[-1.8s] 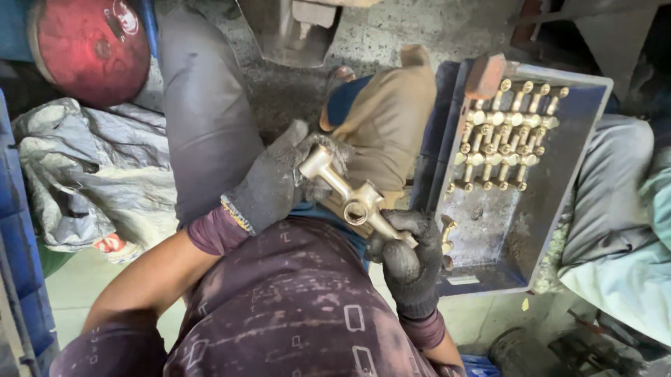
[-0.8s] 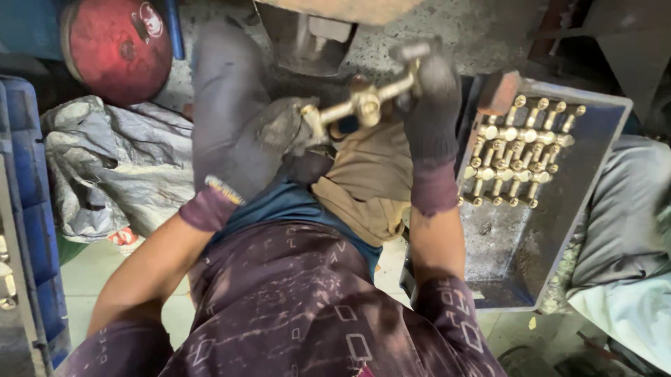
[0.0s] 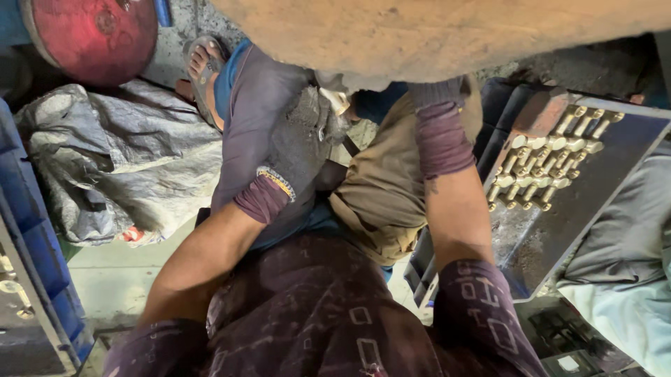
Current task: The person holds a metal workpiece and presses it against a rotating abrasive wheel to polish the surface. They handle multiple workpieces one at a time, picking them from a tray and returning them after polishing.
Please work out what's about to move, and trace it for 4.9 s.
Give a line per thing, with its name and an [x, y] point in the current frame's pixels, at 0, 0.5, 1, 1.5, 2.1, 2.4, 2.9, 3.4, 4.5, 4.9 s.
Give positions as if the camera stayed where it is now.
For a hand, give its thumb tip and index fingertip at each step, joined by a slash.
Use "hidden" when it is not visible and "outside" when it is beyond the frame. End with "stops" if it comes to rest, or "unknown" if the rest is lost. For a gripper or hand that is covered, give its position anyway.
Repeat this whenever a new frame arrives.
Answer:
brass cross-shaped valve body: [351, 92] [365, 92] [412, 188] [397, 210] [378, 117] [376, 102] [365, 99] [378, 119] [361, 119] [382, 230]
left hand: [333, 137]/[327, 96] [328, 125]/[326, 96] [341, 196]/[349, 177] [331, 210]/[355, 184] [317, 102]/[317, 86] [290, 120]/[298, 105] [309, 100]/[319, 103] [307, 92]/[309, 90] [305, 121]/[309, 109] [319, 199]/[306, 158]
right hand: [398, 44]/[415, 15] [396, 78]/[403, 48] [437, 187]/[442, 170] [416, 209]/[428, 197] [405, 123]/[410, 109] [404, 101]/[413, 88] [411, 73]/[401, 90] [405, 121]/[411, 107] [392, 115]/[393, 126] [396, 243]/[402, 234]

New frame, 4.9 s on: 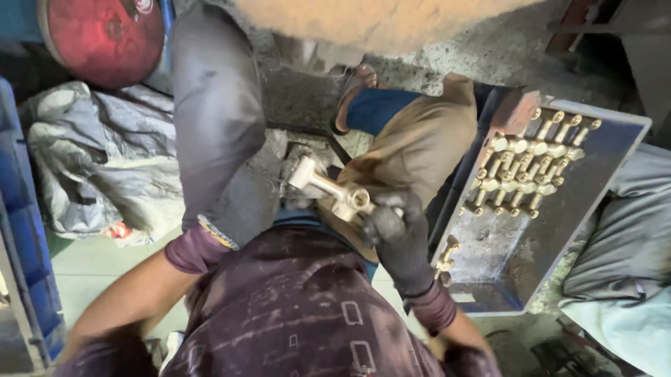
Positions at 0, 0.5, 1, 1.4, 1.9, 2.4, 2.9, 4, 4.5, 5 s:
brass cross-shaped valve body: [351, 201] [389, 244] [444, 266] [373, 188] [321, 97] [336, 80] [326, 72] [308, 94] [321, 137] [341, 203]
reddish-brown polishing compound bar: [516, 112] [516, 112] [516, 112] [516, 112] [427, 137] [302, 100] [325, 92] [511, 106] stops
left hand: [286, 166]/[273, 123] [329, 209]/[344, 173] [419, 236]/[453, 224] [338, 152]/[338, 137] [263, 80]/[258, 54] [296, 105]/[291, 92] [277, 62]/[272, 49] [261, 109]/[255, 82] [276, 141]/[273, 113] [281, 181]/[290, 160]
right hand: [367, 216]/[374, 208] [403, 264]/[420, 256] [430, 275]/[447, 272] [526, 170]/[521, 169] [419, 139]/[435, 110] [273, 111]/[298, 92] [296, 102]/[329, 74] [581, 241]/[587, 217] [538, 232]/[533, 210] [354, 212]/[367, 193]

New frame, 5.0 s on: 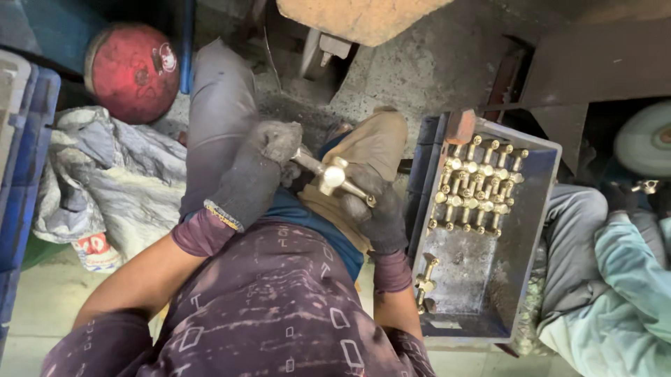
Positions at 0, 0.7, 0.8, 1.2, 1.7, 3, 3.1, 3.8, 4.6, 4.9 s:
brass cross-shaped valve body: [333, 176] [338, 174] [337, 167] [332, 115] [330, 104] [328, 103] [329, 107] [329, 119] [329, 102] [324, 112]
left hand: [289, 138]/[295, 130] [289, 128]/[296, 137] [285, 121]/[296, 141] [272, 104]/[278, 99] [280, 103]/[280, 100] [291, 70]/[293, 68] [289, 72]/[290, 76] [285, 119]/[285, 110] [285, 66]/[286, 75] [277, 100]/[277, 97]
right hand: [344, 197]/[354, 176] [351, 193]/[358, 179] [351, 187]/[355, 173] [348, 129]/[348, 113] [346, 114]/[349, 100] [350, 115]/[356, 103] [351, 114]/[357, 103] [358, 113]/[352, 114] [346, 120]/[346, 102] [347, 123]/[348, 109]

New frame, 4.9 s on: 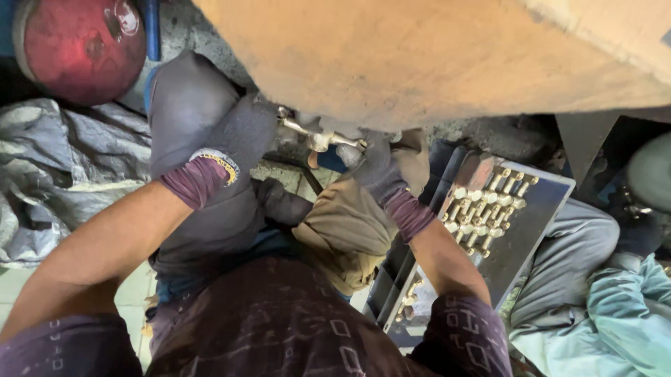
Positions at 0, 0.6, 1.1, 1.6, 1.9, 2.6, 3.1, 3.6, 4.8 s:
brass cross-shaped valve body: [321, 139] [320, 136] [336, 150] [321, 146] [321, 157] [319, 195] [384, 307] [434, 344] [324, 141]
left hand: [267, 126]/[268, 118] [273, 113]/[272, 112] [291, 114]/[289, 109] [279, 122]/[281, 113] [272, 135]/[280, 111] [262, 130]/[289, 153] [369, 244]/[388, 224] [440, 318]/[463, 297] [267, 124]/[269, 115]
right hand: [346, 151]/[349, 135] [348, 140]/[349, 132] [350, 160]/[352, 144] [353, 156]/[352, 144] [354, 160]/[354, 161] [348, 218]/[349, 204] [355, 337]/[377, 329] [416, 346]/[421, 333] [343, 161]/[345, 152]

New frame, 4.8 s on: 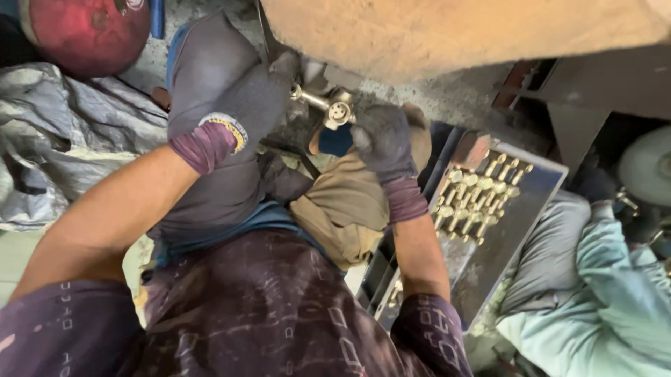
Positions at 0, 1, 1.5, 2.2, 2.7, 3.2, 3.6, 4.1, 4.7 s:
brass cross-shaped valve body: [338, 110] [337, 114] [339, 112] [337, 115] [326, 105] [336, 124] [327, 110] [318, 108] [337, 103]
left hand: [284, 90]/[285, 83] [285, 115]/[286, 107] [294, 77]/[292, 69] [287, 103]/[288, 91] [286, 104]/[283, 87] [301, 91]/[301, 77] [281, 76]/[280, 73] [272, 97]/[280, 85] [297, 64]/[299, 59]
right hand: [354, 132]/[357, 121] [371, 103]/[358, 112] [364, 113]/[364, 106] [368, 114]/[360, 111] [361, 98]/[354, 104] [350, 144]/[353, 125] [344, 124]/[352, 106] [357, 102]/[348, 111] [350, 121]/[359, 104]

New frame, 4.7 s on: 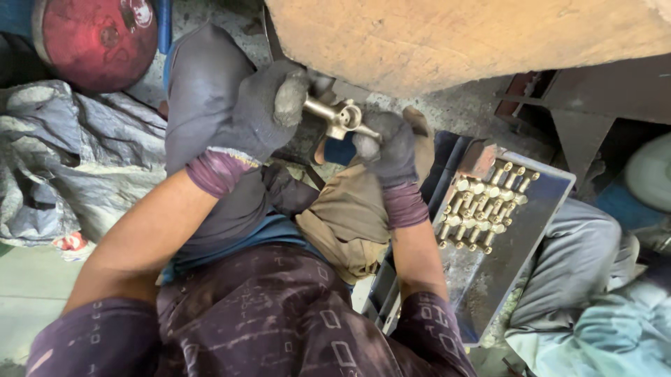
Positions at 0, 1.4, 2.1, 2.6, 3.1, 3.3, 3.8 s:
brass cross-shaped valve body: [343, 118] [325, 142] [378, 288] [390, 308] [356, 180] [351, 138] [345, 135]
left hand: [303, 83]/[304, 76] [269, 93]/[292, 119] [360, 226]/[383, 207] [384, 242]/[405, 223] [303, 153]/[319, 125] [298, 123]/[298, 115] [290, 122]/[289, 117]
right hand: [356, 134]/[365, 118] [353, 164]/[349, 156] [352, 319]/[375, 305] [366, 334]/[389, 316] [372, 203]/[377, 193] [367, 155]/[371, 145] [362, 142]/[365, 133]

